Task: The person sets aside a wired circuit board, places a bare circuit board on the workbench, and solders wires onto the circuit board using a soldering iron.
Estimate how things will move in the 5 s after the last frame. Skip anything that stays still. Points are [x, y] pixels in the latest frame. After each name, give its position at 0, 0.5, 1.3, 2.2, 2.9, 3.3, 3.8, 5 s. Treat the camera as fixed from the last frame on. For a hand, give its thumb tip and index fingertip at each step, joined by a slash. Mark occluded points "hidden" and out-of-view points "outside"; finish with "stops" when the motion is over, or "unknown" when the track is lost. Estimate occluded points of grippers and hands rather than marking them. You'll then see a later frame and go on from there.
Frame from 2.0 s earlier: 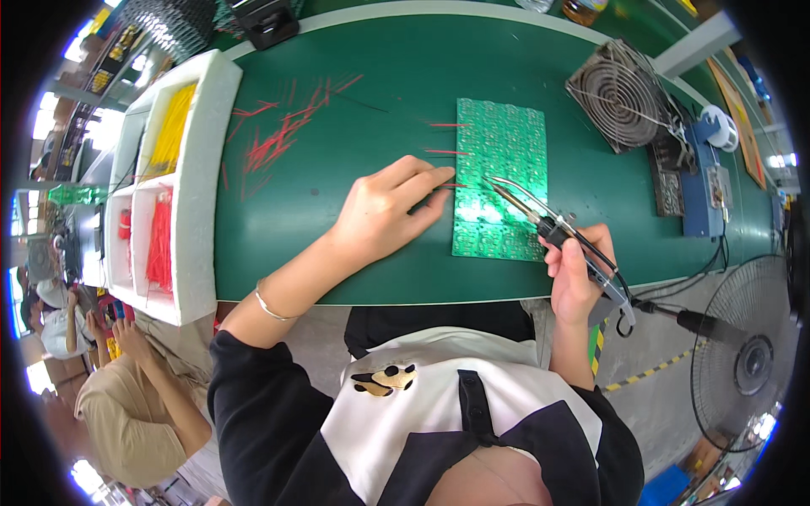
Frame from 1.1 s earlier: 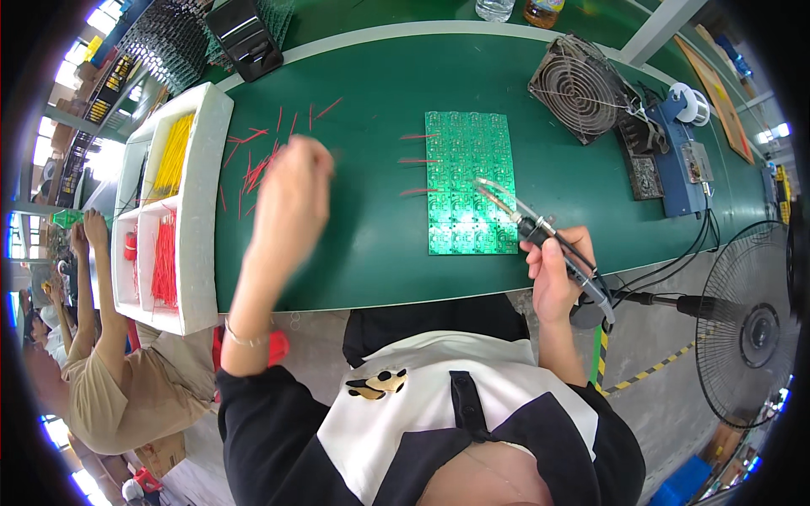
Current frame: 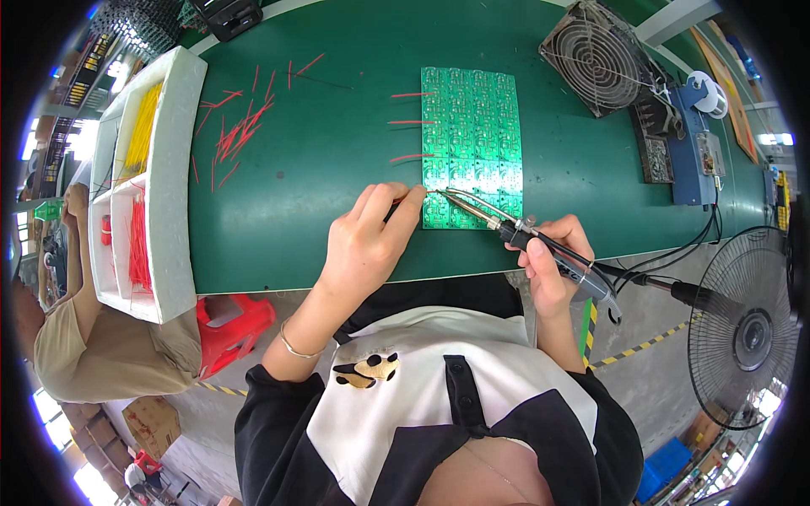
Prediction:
soldering iron: [516, 234] [517, 234] [519, 238] [555, 212] [544, 195] [539, 219] [541, 239] [522, 259]
short red wire: [430, 191] [431, 191] [433, 191] [415, 199] stops
short red wire: hidden hidden hidden hidden hidden hidden [398, 234] [435, 228]
right hand: [536, 238]/[542, 242] [534, 238]/[541, 243] [534, 243]/[544, 250] [564, 223]/[568, 218] [540, 217]/[553, 192] [539, 238]/[549, 213] [535, 259]/[552, 235] [541, 266]/[545, 260]

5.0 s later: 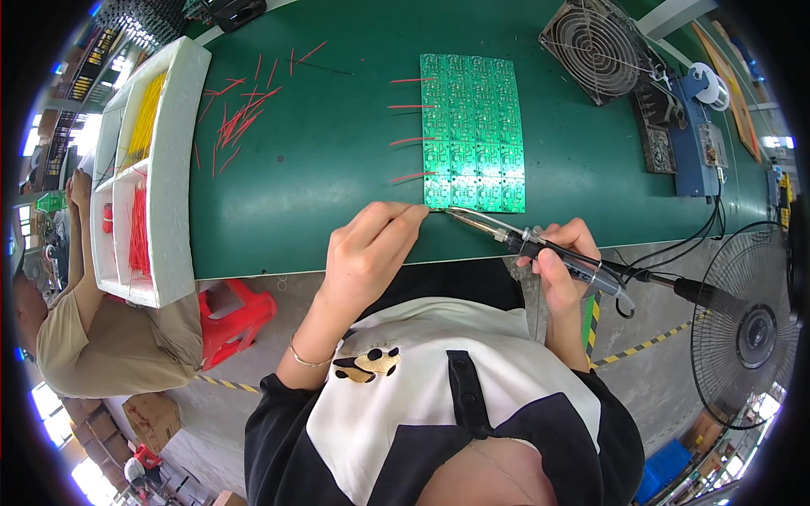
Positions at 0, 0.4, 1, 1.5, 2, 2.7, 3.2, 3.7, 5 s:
soldering iron: [523, 244] [522, 244] [538, 238] [560, 216] [577, 158] [590, 99] [501, 55] [509, 68] [530, 108]
short red wire: [433, 210] [434, 209] [433, 212] [416, 226] stops
left hand: [410, 222]/[421, 211] [410, 220]/[421, 209] [407, 224]/[420, 211] [396, 213]/[397, 189] [295, 65]/[285, 66] [273, 81]/[282, 65] [555, 345]/[603, 272] [738, 365]/[779, 262] [407, 102]/[415, 92]
right hand: [542, 251]/[546, 246] [540, 250]/[546, 245] [563, 236]/[564, 245] [583, 219]/[579, 225] [580, 171]/[583, 159] [590, 111]/[594, 107] [491, 58]/[499, 54] [497, 67]/[505, 63] [545, 100]/[566, 119]

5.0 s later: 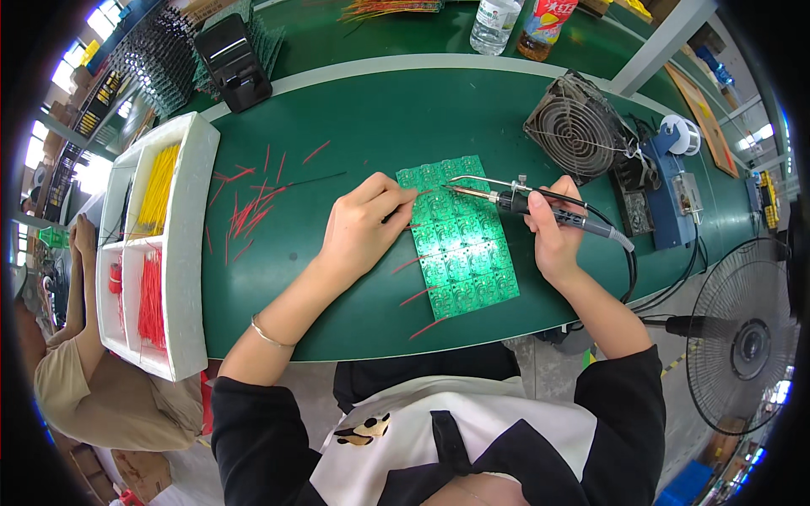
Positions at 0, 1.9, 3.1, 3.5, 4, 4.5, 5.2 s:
soldering iron: [516, 202] [511, 205] [538, 188] [530, 182] [531, 219] [518, 253] [512, 254]
short red wire: hidden hidden hidden [325, 148] [375, 179] [437, 220] [436, 220]
right hand: [530, 195]/[548, 208] [524, 196]/[540, 209] [554, 177]/[561, 193] [542, 176]/[551, 188] [544, 225]/[547, 221] [534, 253]/[537, 262] [527, 259]/[533, 264]

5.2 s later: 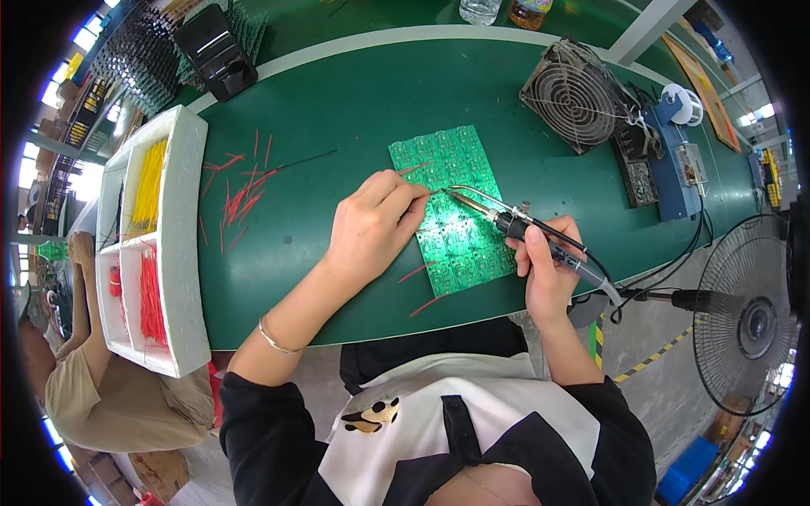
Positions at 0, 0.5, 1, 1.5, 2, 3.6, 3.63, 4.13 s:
soldering iron: [514, 225] [513, 226] [514, 226] [516, 225] [531, 215] [528, 252] stops
short red wire: [433, 192] [433, 192] [434, 192] [435, 192] [416, 195] stops
left hand: [418, 200]/[421, 195] [419, 200]/[421, 195] [419, 200]/[421, 194] [421, 201]/[422, 193] [255, 161]/[254, 151] [417, 233]/[425, 227] stops
right hand: [530, 229]/[536, 235] [533, 226]/[537, 237] [528, 229]/[534, 236] [533, 227]/[536, 233] [550, 220]/[550, 229] [548, 249]/[549, 260] [548, 248]/[549, 261] [544, 254]/[548, 261]

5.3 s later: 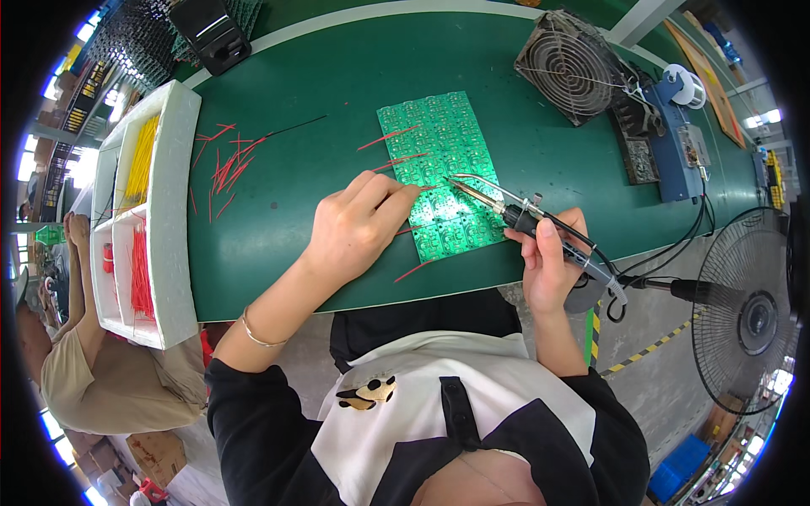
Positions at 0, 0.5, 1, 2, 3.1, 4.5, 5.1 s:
soldering iron: [521, 220] [528, 245] [529, 256] [523, 255] [515, 262] [550, 179] [538, 182]
short red wire: [427, 188] [399, 148] stops
short red wire: hidden [427, 225] [438, 220] [437, 218] [436, 217] [408, 180] [408, 180]
left hand: [400, 201]/[412, 189] [408, 239]/[418, 232] [420, 236]/[429, 221] [417, 234]/[429, 223] [414, 244]/[426, 221] [304, 146]/[290, 132] [234, 173]/[229, 173]
right hand: [545, 219]/[546, 233] [551, 245]/[553, 255] [548, 256]/[556, 266] [541, 254]/[548, 263] [526, 271]/[538, 273] [557, 191]/[558, 184] [544, 196]/[549, 189]

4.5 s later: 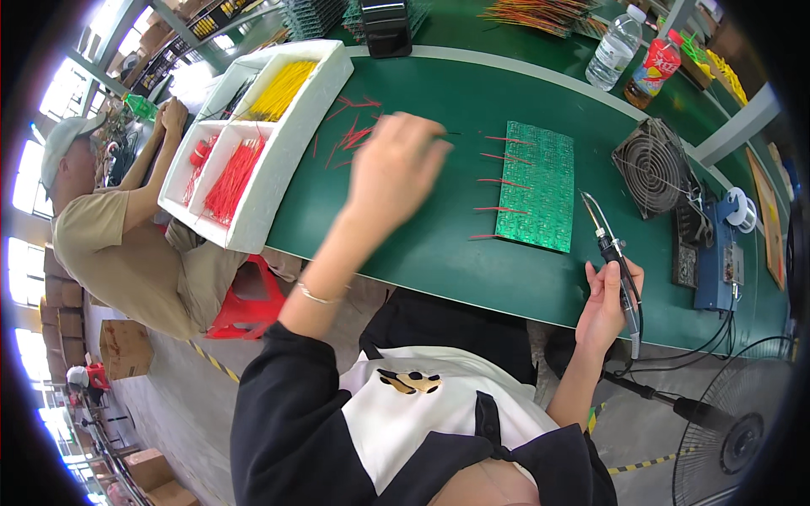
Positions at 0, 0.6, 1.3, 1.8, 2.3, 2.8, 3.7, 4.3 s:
soldering iron: [611, 253] [602, 252] [605, 260] [590, 284] [576, 301] [573, 298] [602, 290] [639, 281]
short red wire: hidden [370, 138] [449, 154] [511, 231] [507, 241] [509, 238] stops
left hand: [442, 149]/[436, 133] [362, 144]/[358, 141] [435, 160]/[434, 158] [490, 228]/[504, 223] [476, 238]/[492, 235] [477, 238]/[497, 231] [479, 238]/[502, 231] [491, 236]/[506, 230]
right hand: [614, 263]/[617, 259] [604, 264]/[608, 262] [606, 266]/[609, 264] [610, 294]/[600, 295] [597, 304]/[593, 319] [593, 301]/[591, 313] [605, 306]/[608, 302] [643, 290]/[640, 292]

